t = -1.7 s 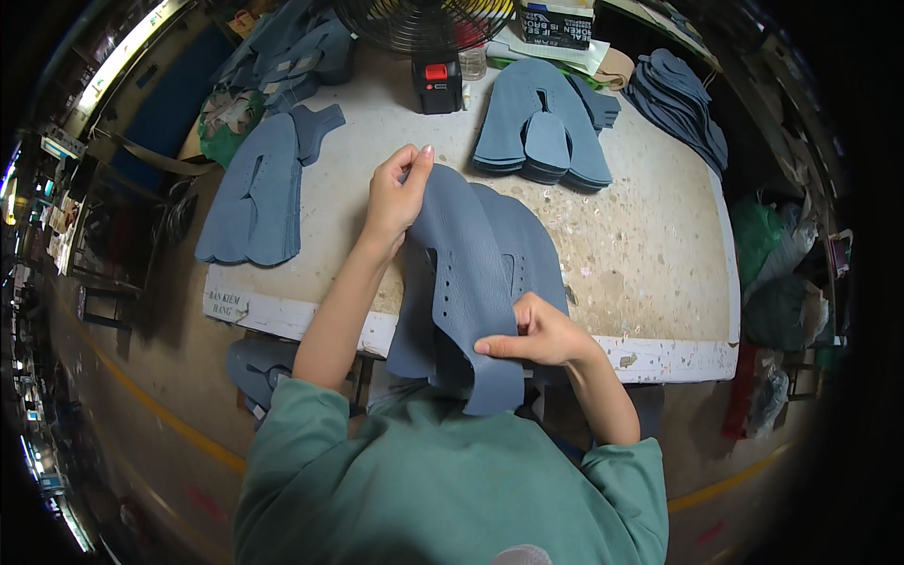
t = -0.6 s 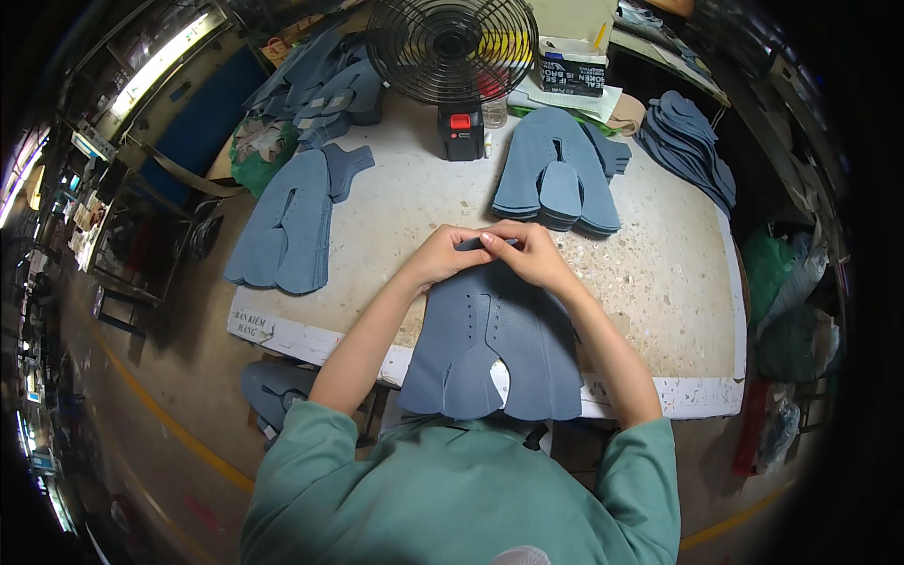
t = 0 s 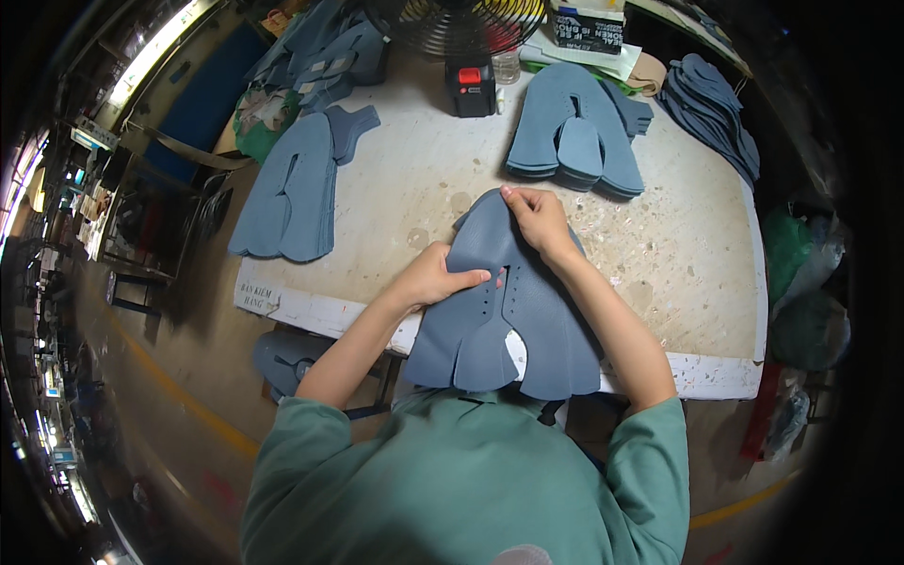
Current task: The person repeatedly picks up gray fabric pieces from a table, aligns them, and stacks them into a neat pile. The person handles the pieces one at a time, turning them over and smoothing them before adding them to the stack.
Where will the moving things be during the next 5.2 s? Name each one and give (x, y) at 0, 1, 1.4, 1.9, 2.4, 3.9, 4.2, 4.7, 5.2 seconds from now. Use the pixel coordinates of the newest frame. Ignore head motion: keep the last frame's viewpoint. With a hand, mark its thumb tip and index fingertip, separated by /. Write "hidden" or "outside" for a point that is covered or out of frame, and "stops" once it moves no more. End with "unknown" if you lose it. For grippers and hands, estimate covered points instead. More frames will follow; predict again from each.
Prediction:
blue-gray U-shaped shoe upper: (503, 268) (504, 269) (520, 270) (574, 277) (572, 271) (540, 261) (478, 255) (486, 253) (520, 256)
blue-gray U-shaped shoe upper: (484, 353) (484, 353) (484, 353) (484, 353) (484, 353) (558, 201) (552, 249) (555, 255) (521, 237)
left hand: (488, 278)/(488, 269) (421, 402)/(435, 394) (436, 327)/(442, 306) (445, 301)/(443, 302) (499, 359)/(487, 356) (458, 280)/(465, 281) (447, 282)/(440, 270) (509, 312)/(493, 298) (451, 294)/(446, 266)
right hand: (502, 190)/(502, 203) (499, 195)/(498, 202) (544, 291)/(540, 242) (620, 300)/(614, 265) (611, 296)/(613, 259) (611, 270)/(599, 226) (606, 290)/(616, 256) (604, 314)/(597, 264) (566, 301)/(568, 259)

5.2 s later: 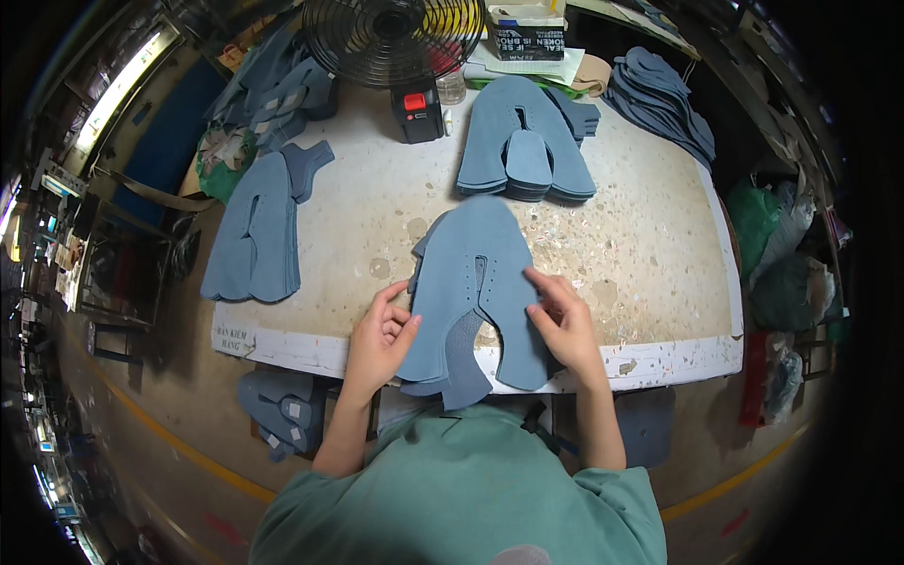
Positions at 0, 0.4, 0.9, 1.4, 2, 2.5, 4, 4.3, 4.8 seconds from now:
blue-gray U-shaped shoe upper: (480, 273) (481, 276) (490, 276) (520, 91) hidden hidden hidden hidden hidden
blue-gray U-shaped shoe upper: (479, 254) (479, 257) (487, 257) (519, 75) (519, 107) stops
small perforated T-shaped gray piece: (438, 256) (438, 256) (438, 256) (438, 256) (438, 256) (438, 256) (383, 151) (417, 178) (422, 177)
small perforated T-shaped gray piece: (434, 285) (434, 285) (434, 285) (434, 285) (434, 285) (434, 285) (445, 223) (450, 175) (445, 185)
left hand: (418, 318)/(409, 291) (418, 330)/(410, 310) (442, 347)/(451, 324) (452, 188)/(455, 142) (460, 169)/(450, 158) (452, 190)/(444, 185) (414, 185)/(409, 168) (452, 215)/(454, 191) (452, 211)/(455, 201)
right hand: (531, 310)/(527, 269) (539, 314)/(546, 272) (536, 310)/(525, 273) (593, 124)/(576, 87) (576, 151)/(582, 144) (540, 199)/(542, 182) (477, 219)/(478, 211) (491, 170)/(489, 163) (483, 181)/(482, 173)

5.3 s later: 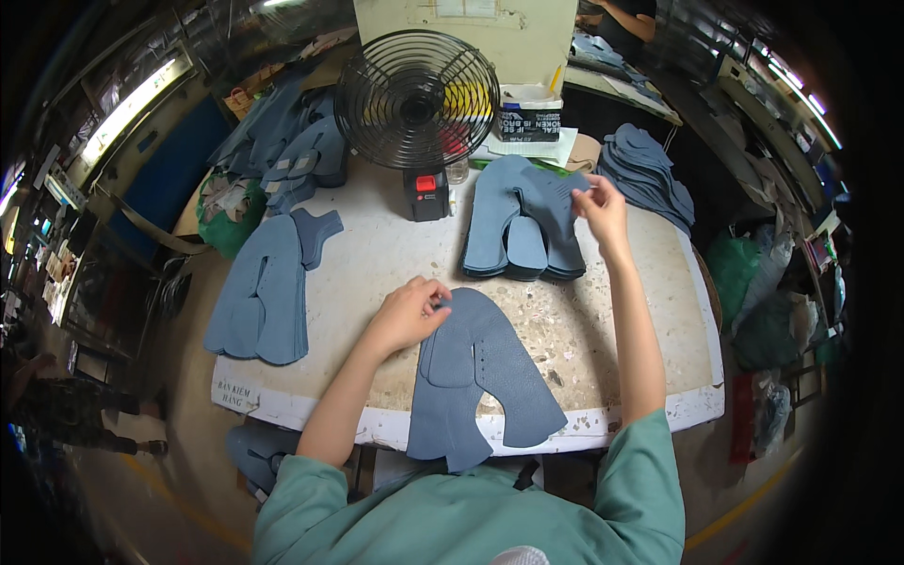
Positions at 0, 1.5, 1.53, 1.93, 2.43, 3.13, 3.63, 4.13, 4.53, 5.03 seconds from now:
small gray shoe tongue piece: (451, 356) (399, 281) (398, 276) (421, 267) (397, 278) (459, 291) (532, 231) hidden hidden hidden
small gray shoe tongue piece: hidden (465, 367) (464, 368) (461, 329) (479, 275) (461, 285) (532, 228) (524, 237) stops
blue-gray U-shaped shoe upper: (483, 347) (483, 347) (483, 347) (483, 347) (483, 347) (483, 347) (483, 347) (483, 347) (483, 347) (537, 308)
left hand: (447, 313)/(444, 298) (399, 253)/(411, 253) (399, 253)/(412, 253) (427, 278)/(411, 248) (391, 251)/(419, 252) (454, 279)/(462, 273) (449, 278)/(456, 274) (436, 272)/(443, 273) (448, 301)/(445, 290) (464, 314)/(469, 307)
right hand: (571, 191)/(575, 178) (497, 353)/(465, 343) (493, 356)/(462, 345) (491, 317)/(486, 304) (495, 261)/(488, 242) (477, 274)/(473, 254) (543, 225)/(542, 209) (529, 264)/(533, 265) (507, 295)/(513, 289) (582, 272)/(581, 260)

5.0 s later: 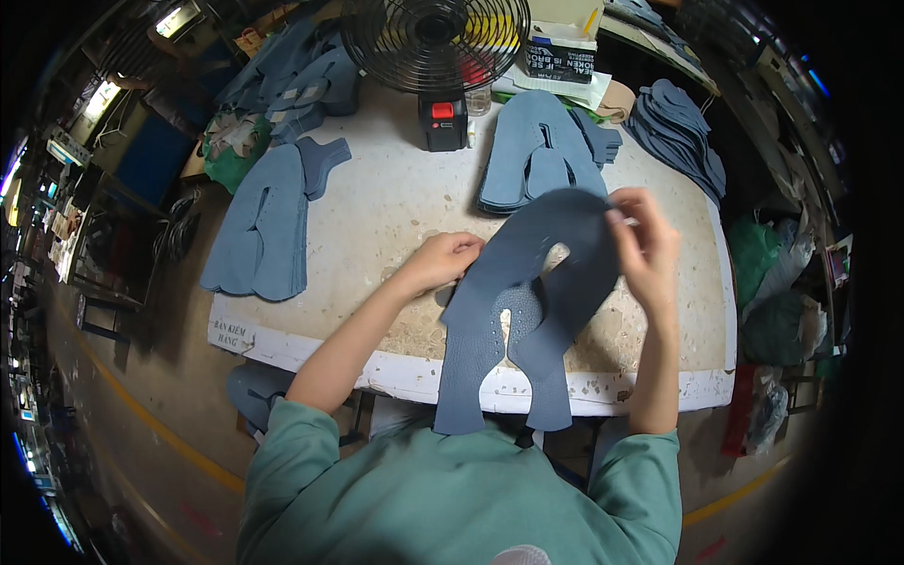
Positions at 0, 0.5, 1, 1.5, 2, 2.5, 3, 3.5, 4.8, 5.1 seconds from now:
blue-gray U-shaped shoe upper: (557, 256) (570, 321) (502, 304) (501, 324) (501, 330) (486, 309) (471, 305) (467, 299) (486, 303) (497, 321)
left hand: (476, 254)/(483, 247) (439, 246)/(450, 219) (493, 246)/(501, 254) (483, 236)/(505, 269) (484, 241)/(483, 283) (485, 233)/(483, 253) (465, 209)/(450, 234) (450, 195)/(438, 226) (497, 246)/(507, 237) (512, 275)/(513, 267)
right hand: (611, 221)/(611, 209) (621, 248)/(610, 234) (532, 251)/(521, 245) (536, 254)/(506, 275) (541, 253)/(503, 282) (501, 261)/(496, 271) (458, 251)/(461, 258) (472, 320)/(476, 320) (520, 232)/(510, 221) (501, 255)/(496, 253)

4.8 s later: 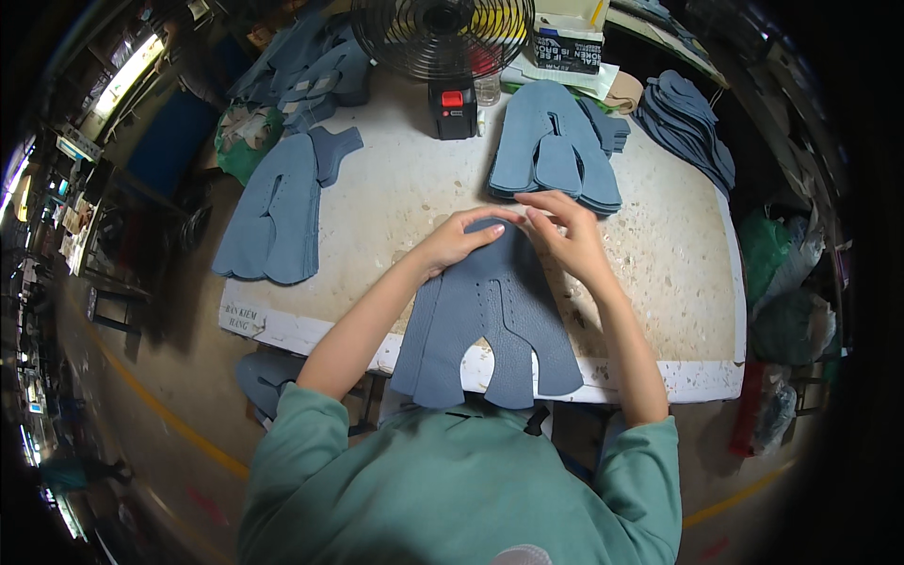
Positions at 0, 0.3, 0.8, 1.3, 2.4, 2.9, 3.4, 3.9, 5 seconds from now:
blue-gray U-shaped shoe upper: (496, 285) (506, 304) (533, 299) (531, 293) (509, 292) (506, 300) (511, 280) (433, 369) (433, 369)
blue-gray U-shaped shoe upper: (422, 314) (422, 314) (422, 314) (422, 314) (422, 314) (422, 314) (446, 286) (451, 219) (532, 301)
left hand: (506, 231)/(516, 222) (521, 260)/(522, 252) (514, 330)/(524, 320) (483, 391)/(497, 387) (492, 208)/(510, 233) (485, 215)/(480, 254) (474, 218)/(460, 222) (422, 169)/(404, 182) (509, 230)/(521, 262)
right hand: (529, 215)/(519, 206) (510, 239)/(506, 237) (542, 210)/(542, 222) (538, 205)/(541, 218) (541, 237)/(525, 246) (549, 243)/(526, 273) (546, 248)/(549, 266) (554, 251)/(552, 240) (544, 246)/(522, 246)

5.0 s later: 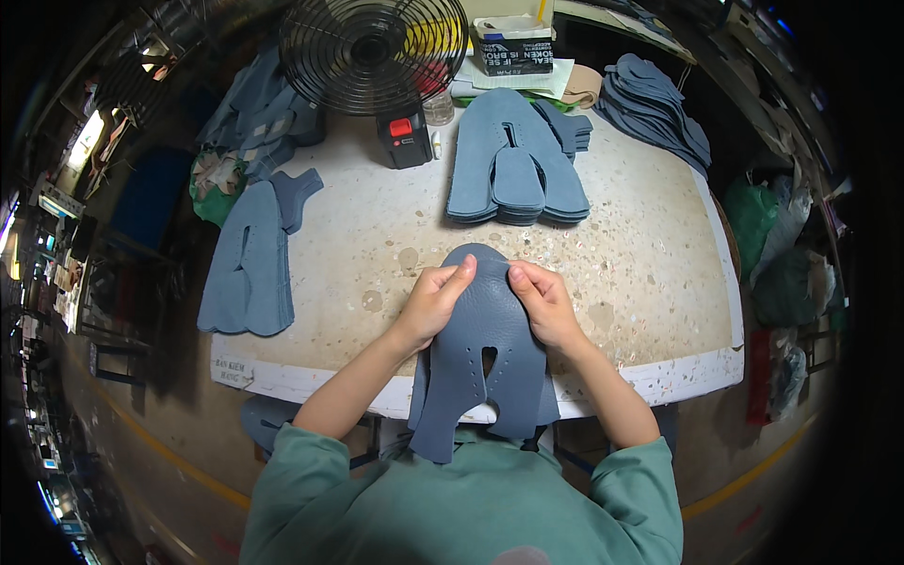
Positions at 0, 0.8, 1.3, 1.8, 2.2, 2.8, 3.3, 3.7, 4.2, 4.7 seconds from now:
blue-gray U-shaped shoe upper: (489, 342) (489, 343) (479, 330) (464, 327) (458, 330) (461, 323) (468, 329) (482, 341) (504, 333) (520, 318)
left hand: (471, 258)/(489, 287) (469, 259)/(489, 294) (475, 258)/(461, 277) (436, 227)/(425, 257) (423, 218)/(411, 249) (440, 223)/(434, 253) (475, 263)/(486, 262) (490, 293)/(488, 292) (489, 365)/(490, 358) (470, 433)/(476, 430)
right hand: (509, 270)/(488, 271) (523, 261)/(494, 293) (472, 280)/(475, 273) (459, 321)/(469, 326) (474, 374)/(489, 381) (545, 468)/(543, 472) (507, 250)/(493, 245) (487, 271)/(482, 269) (515, 243)/(511, 252) (533, 225)/(528, 243)

